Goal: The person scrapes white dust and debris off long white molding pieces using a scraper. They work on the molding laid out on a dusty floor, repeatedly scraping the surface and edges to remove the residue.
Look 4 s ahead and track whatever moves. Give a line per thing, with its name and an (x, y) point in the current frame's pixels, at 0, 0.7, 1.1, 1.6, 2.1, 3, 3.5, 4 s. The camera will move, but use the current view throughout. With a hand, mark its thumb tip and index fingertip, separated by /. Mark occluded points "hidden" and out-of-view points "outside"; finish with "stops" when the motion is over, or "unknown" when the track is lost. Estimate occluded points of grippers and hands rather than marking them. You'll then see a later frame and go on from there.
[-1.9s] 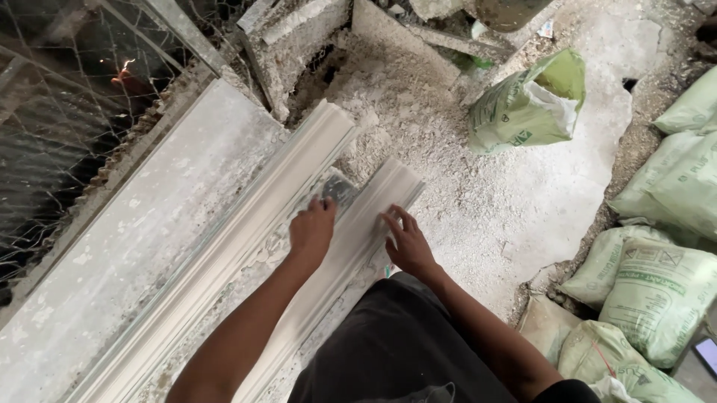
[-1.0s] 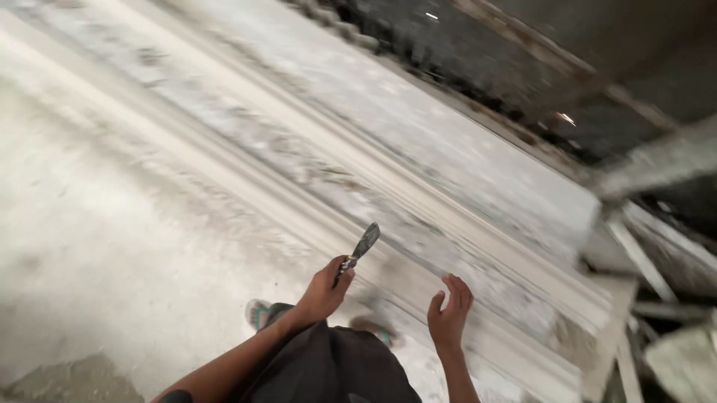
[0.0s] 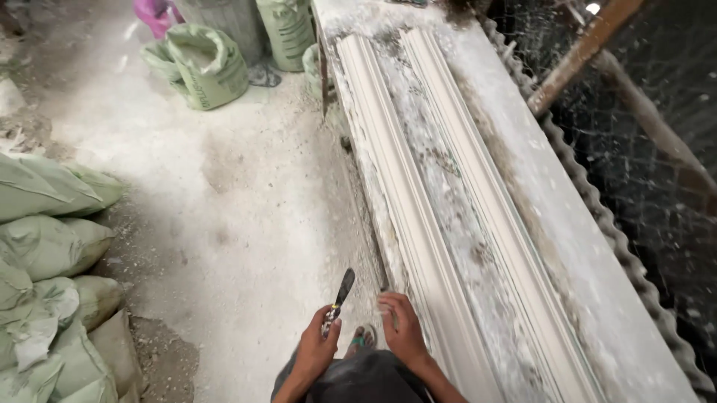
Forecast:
metal scraper with dark handle: (338, 302) (319, 67) (326, 41) (331, 40) (330, 33) (334, 35) outside (332, 18)
left hand: (336, 322)/(332, 306) (319, 77)/(315, 70) (325, 58)/(325, 45) (327, 53)/(329, 45) (325, 45)/(329, 38) (334, 45)/(333, 38) outside/(318, 1) (315, 10)/(326, 16)
right hand: (387, 312)/(380, 300) (362, 103)/(360, 95) (352, 79)/(358, 69) (353, 78)/(360, 67) (353, 75)/(359, 64) (354, 72)/(362, 62) (354, 82)/(362, 69) (345, 73)/(357, 67)

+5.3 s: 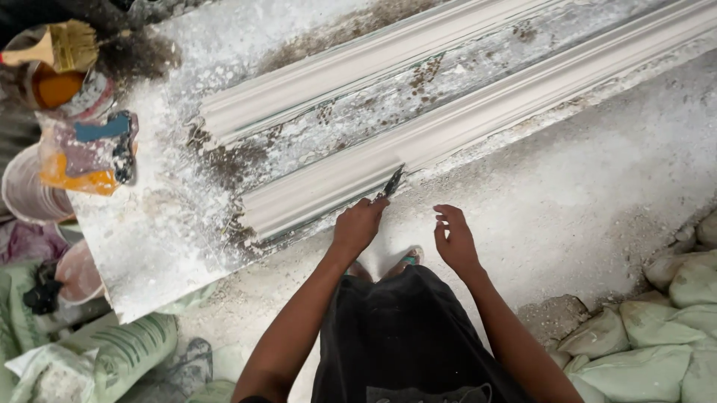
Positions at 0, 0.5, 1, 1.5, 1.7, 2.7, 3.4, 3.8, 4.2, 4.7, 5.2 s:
metal scraper with dark handle: (389, 187) (400, 173) (356, 187) (482, 126) (489, 126) (524, 99) (589, 61) (603, 57) (653, 39) (710, 11) (689, 9)
left hand: (376, 214)/(387, 206) (387, 194)/(399, 186) (340, 209)/(353, 203) (467, 150)/(473, 141) (475, 146)/(479, 141) (514, 125)/(519, 119) (578, 85)/(585, 77) (598, 79)/(599, 74) (643, 59)/(643, 57) (695, 36)/(697, 31) (684, 33)/(682, 29)
right hand: (443, 224)/(436, 207) (443, 233)/(440, 217) (482, 237)/(481, 220) (535, 186)/(528, 171) (575, 179)/(570, 165) (593, 150)/(589, 136) (634, 128)/(630, 115) (663, 111)/(656, 101) (699, 73)/(689, 66) outside/(707, 62) outside

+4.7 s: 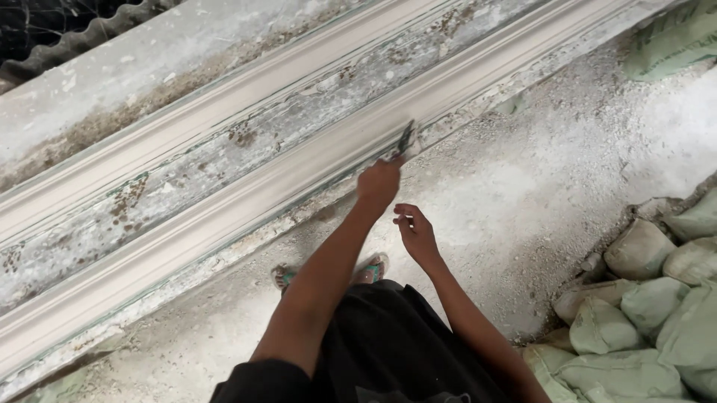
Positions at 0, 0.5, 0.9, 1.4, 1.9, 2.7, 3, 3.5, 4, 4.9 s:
metal scraper with dark handle: (402, 144) (349, 162) (448, 104) (438, 110) (535, 57) (568, 59) (622, 23) (578, 70) (631, 17) (619, 41)
left hand: (391, 173)/(397, 164) (342, 192)/(350, 181) (442, 130)/(448, 123) (433, 136)/(438, 126) (530, 82)/(532, 75) (563, 84)/(567, 73) (618, 47)/(621, 39) (578, 87)/(581, 82) (631, 41)/(631, 31) (616, 60)/(615, 58)
right hand: (401, 217)/(396, 207) (463, 235)/(459, 228) (475, 196)/(470, 187) (493, 181)/(486, 174) (564, 145)/(556, 139) (614, 79)/(603, 76) (647, 63)/(636, 61) (659, 54)/(647, 55) (690, 46)/(677, 48) (695, 37)/(682, 39)

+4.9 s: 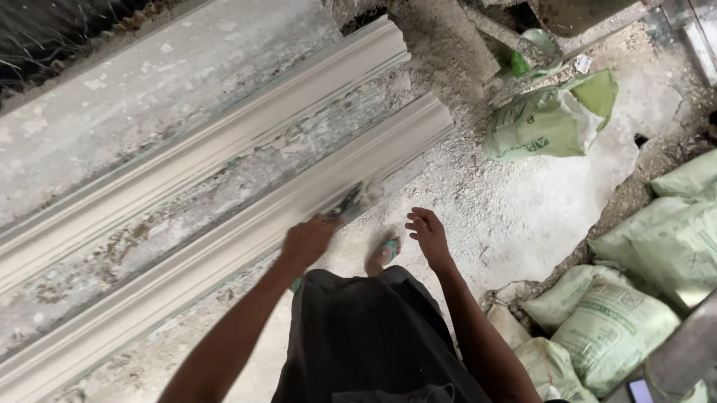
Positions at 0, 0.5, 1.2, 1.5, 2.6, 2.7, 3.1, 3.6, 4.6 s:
metal scraper with dark handle: (342, 206) (316, 227) (347, 214) (338, 217) (310, 248) (303, 256) (357, 231) (361, 230) (394, 193)
left hand: (327, 233)/(336, 224) (301, 249)/(312, 240) (337, 240)/(344, 232) (328, 243)/(334, 234) (291, 271)/(306, 256) (285, 275)/(302, 262) (345, 244)/(346, 240) (348, 246)/(350, 236) (393, 213)/(387, 200)
right hand: (416, 219)/(413, 211) (416, 214)/(413, 207) (418, 214)/(415, 208) (418, 214)/(415, 208) (428, 219)/(425, 213) (428, 220)/(425, 214) (425, 217)/(422, 210) (427, 216)/(424, 209) (431, 218)/(426, 211)

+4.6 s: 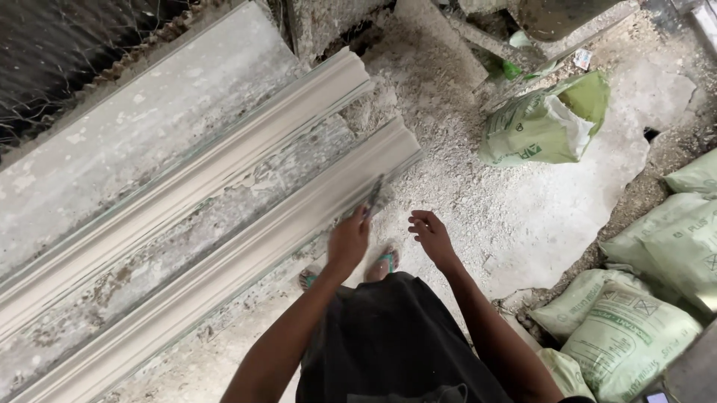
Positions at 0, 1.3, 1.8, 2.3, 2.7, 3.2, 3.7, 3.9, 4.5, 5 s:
metal scraper with dark handle: (372, 198) (435, 153) (360, 110) (351, 104) (335, 108) (244, 371) outside outside outside outside
left hand: (371, 219)/(367, 205) (435, 166)/(427, 156) (346, 117)/(352, 112) (346, 111)/(335, 121) (337, 118)/(328, 127) (270, 371)/(256, 372) outside outside outside outside
right hand: (416, 221)/(413, 213) (448, 209)/(443, 202) (457, 209)/(453, 202) (478, 204)/(475, 198) (493, 186)/(489, 180) (344, 272)/(337, 262) outside/(199, 398) outside outside outside

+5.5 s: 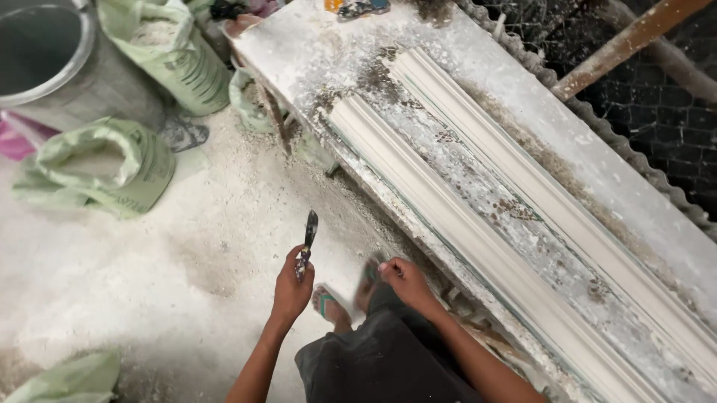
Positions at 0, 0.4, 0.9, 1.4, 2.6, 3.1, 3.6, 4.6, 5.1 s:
metal scraper with dark handle: (306, 246) (349, 193) (405, 80) (468, 52) (445, 27) (465, 19) (455, 49) (549, 147) (627, 207)
left hand: (312, 268)/(305, 247) (342, 205)/(339, 199) (406, 92)/(398, 86) (449, 51)/(460, 38) (427, 29)/(430, 32) (464, 6)/(462, 26) (450, 35)/(454, 40) (544, 136)/(542, 139) (628, 199)/(624, 198)
right hand: (381, 269)/(380, 272) (386, 216)/(382, 219) (407, 98)/(420, 80) (471, 69)/(474, 61) (454, 31)/(451, 26) (452, 33)/(439, 49) (512, 193)/(538, 215) (519, 197)/(547, 225) (624, 293)/(650, 303)

